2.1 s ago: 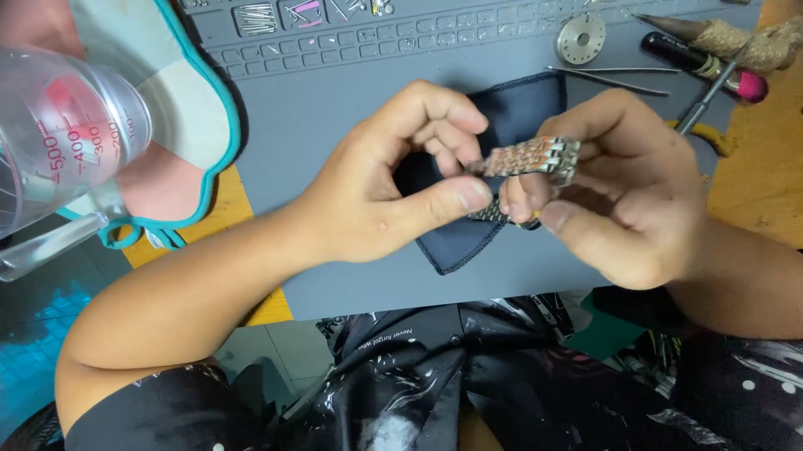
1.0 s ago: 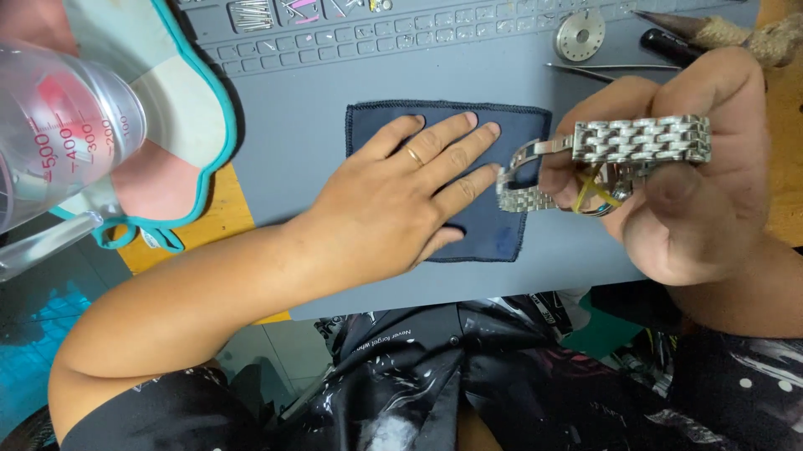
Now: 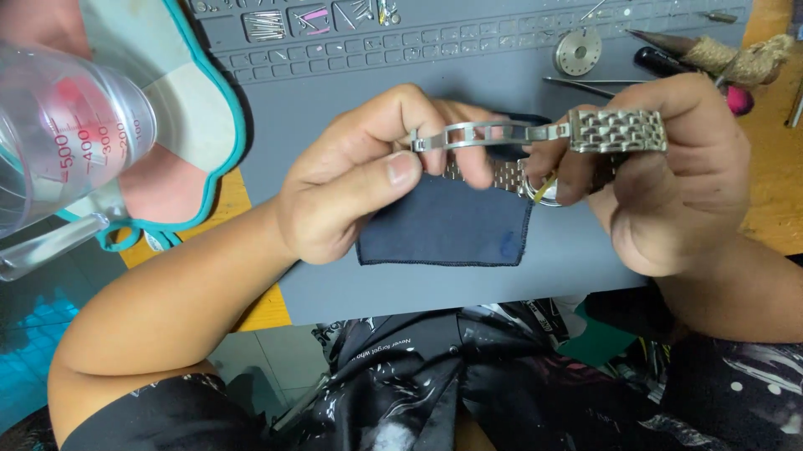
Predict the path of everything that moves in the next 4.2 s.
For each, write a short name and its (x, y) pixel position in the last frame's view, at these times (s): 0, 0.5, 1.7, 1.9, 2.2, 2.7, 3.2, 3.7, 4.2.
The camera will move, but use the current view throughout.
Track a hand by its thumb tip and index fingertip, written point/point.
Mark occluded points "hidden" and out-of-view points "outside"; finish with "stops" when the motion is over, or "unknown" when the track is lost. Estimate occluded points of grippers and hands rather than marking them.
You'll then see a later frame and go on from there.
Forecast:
silver wristwatch with yellow band: (540, 169) (513, 170) (477, 172) (471, 188) (478, 207) (489, 194) (480, 192) (483, 180) (483, 169)
left hand: (412, 167)/(432, 176) (480, 196)/(481, 193) (444, 183)/(455, 167) (442, 196)/(445, 184) (459, 204)/(458, 197) (458, 200)/(478, 162) (489, 221)/(493, 187) (485, 240)/(474, 239) (490, 242)/(472, 234)
right hand: (637, 168)/(610, 127) (540, 192)/(538, 133) (529, 208)/(532, 187) (518, 210)/(518, 187) (528, 225)/(524, 214) (538, 208)/(524, 204) (504, 225)/(505, 222) (491, 250)/(494, 236) (495, 231)/(495, 218)

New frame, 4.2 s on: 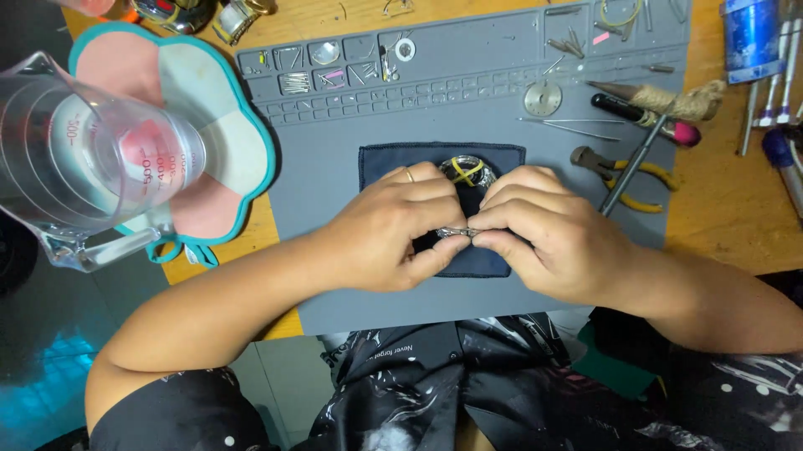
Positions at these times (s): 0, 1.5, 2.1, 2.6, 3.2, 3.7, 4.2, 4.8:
silver wristwatch with yellow band: (468, 188) (449, 206) (452, 217) stops
left hand: (469, 241)/(456, 237) (444, 209)/(447, 203) (392, 164)/(351, 170) (388, 153)/(369, 152) (407, 160)/(433, 155) (437, 167)/(432, 180) (427, 203)/(408, 183) (419, 198)/(397, 169)

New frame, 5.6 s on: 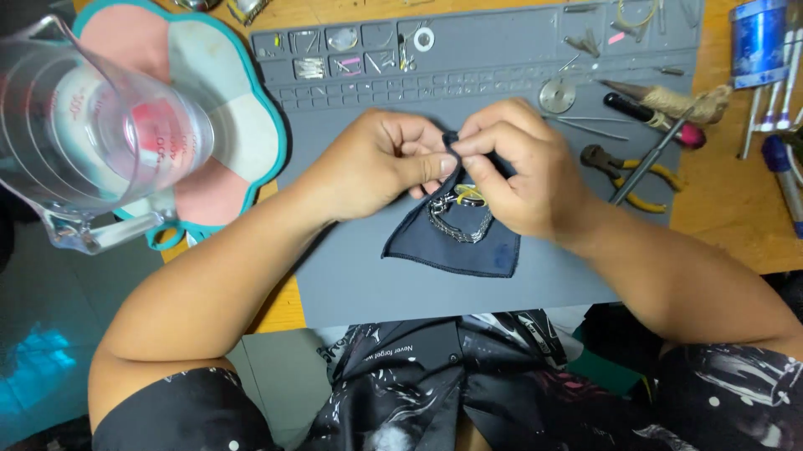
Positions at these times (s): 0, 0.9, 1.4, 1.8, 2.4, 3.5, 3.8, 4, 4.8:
left hand: (454, 162)/(446, 172) (442, 157)/(435, 180) (443, 169)/(433, 174) (443, 160)/(442, 170) (445, 166)/(438, 170) (442, 164)/(426, 165) (434, 166)/(441, 163) (437, 174)/(431, 170) (452, 176)/(419, 179)
right hand: (467, 150)/(460, 150) (485, 150)/(472, 141) (480, 162)/(465, 147) (479, 162)/(464, 147) (488, 159)/(478, 165) (496, 163)/(484, 135) (493, 156)/(485, 129) (491, 160)/(482, 131) (488, 165)/(478, 139)

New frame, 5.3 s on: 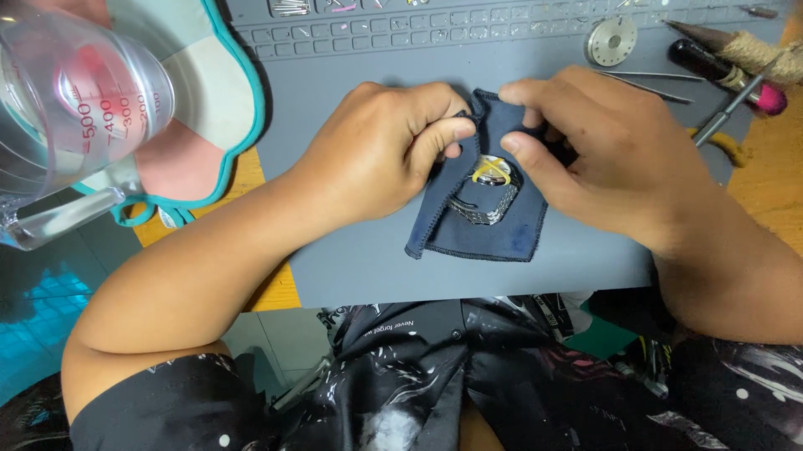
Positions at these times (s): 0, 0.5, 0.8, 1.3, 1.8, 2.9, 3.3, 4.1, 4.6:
silver wristwatch with yellow band: (488, 185) (488, 185) (488, 185) (488, 185) (488, 185) (499, 190) (478, 163) (493, 123) (496, 127)
small watch crown with stem: hidden hidden hidden hidden (483, 124) (539, 110) (565, 146) (536, 148) (536, 143)
left hand: (474, 125)/(454, 140) (475, 121)/(428, 139) (480, 141)/(429, 141) (472, 105)/(460, 150) (463, 144)/(494, 155) (498, 186)/(491, 167) (496, 185)/(502, 123) (485, 135)/(514, 69) (489, 145)/(516, 77)
right hand: (518, 135)/(508, 102) (510, 138)/(507, 106) (505, 150)/(508, 108) (503, 130)/(502, 139) (485, 122)/(504, 134) (542, 104)/(549, 116) (568, 152)/(571, 136) (546, 157)/(547, 146) (537, 157)/(544, 148)

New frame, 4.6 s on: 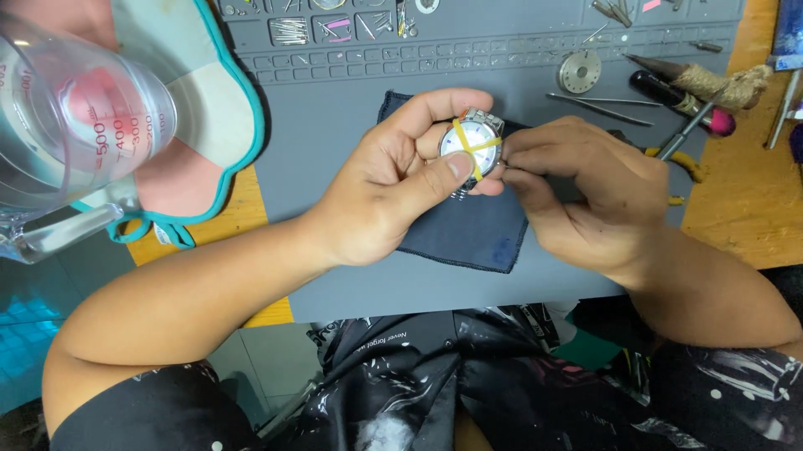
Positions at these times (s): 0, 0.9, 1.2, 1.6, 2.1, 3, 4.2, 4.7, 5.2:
silver wristwatch with yellow band: (470, 149) (469, 149) (473, 151) (475, 150) (476, 151) (484, 155) (491, 178) (490, 180) (478, 187)
small watch crown with stem: (504, 163) (504, 162) (507, 163) (508, 163) (509, 165) (519, 171) hidden hidden hidden
left hand: (464, 165)/(486, 106) (468, 172)/(452, 143) (470, 173)/(473, 143) (471, 171)/(483, 138) (472, 172)/(482, 140) (481, 187)/(485, 141) (485, 207)/(484, 179) (486, 212)/(492, 177) (474, 207)/(486, 170)
right hand: (506, 175)/(511, 167) (509, 175)/(511, 160) (517, 176)/(517, 162) (515, 174)/(520, 161) (519, 177)/(521, 167) (526, 176)/(534, 160) (522, 197)/(521, 200) (522, 197)/(524, 194) (544, 166)/(538, 126)

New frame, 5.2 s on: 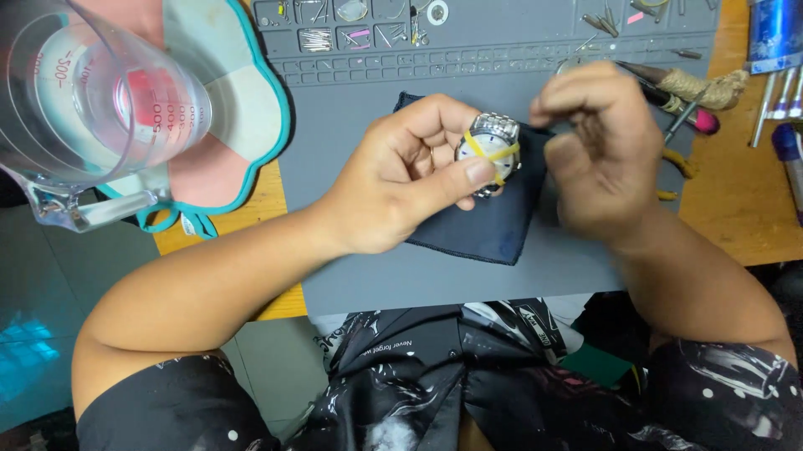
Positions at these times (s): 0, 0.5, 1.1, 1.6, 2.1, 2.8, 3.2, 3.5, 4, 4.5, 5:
silver wristwatch with yellow band: (489, 153) (486, 133) (464, 114) (470, 111) (486, 142) (487, 151) (480, 151) (478, 151) (480, 158) stops
left hand: (486, 174)/(496, 144) (471, 138)/(486, 114) (453, 104)/(428, 87) (464, 113)/(454, 65) (485, 149)/(485, 128) (496, 188)/(499, 121) (489, 176)/(492, 131) (485, 159)/(481, 129) (487, 169)/(488, 137) (490, 173)/(493, 142) (490, 170)/(495, 139)
right hand: (547, 140)/(540, 110) (498, 182)/(472, 143) (482, 174)/(467, 165) (480, 201)/(492, 136) (490, 168)/(490, 150) (508, 158)/(497, 100) (511, 163)/(509, 119) (558, 315)/(539, 268) (556, 430)/(537, 402) unknown

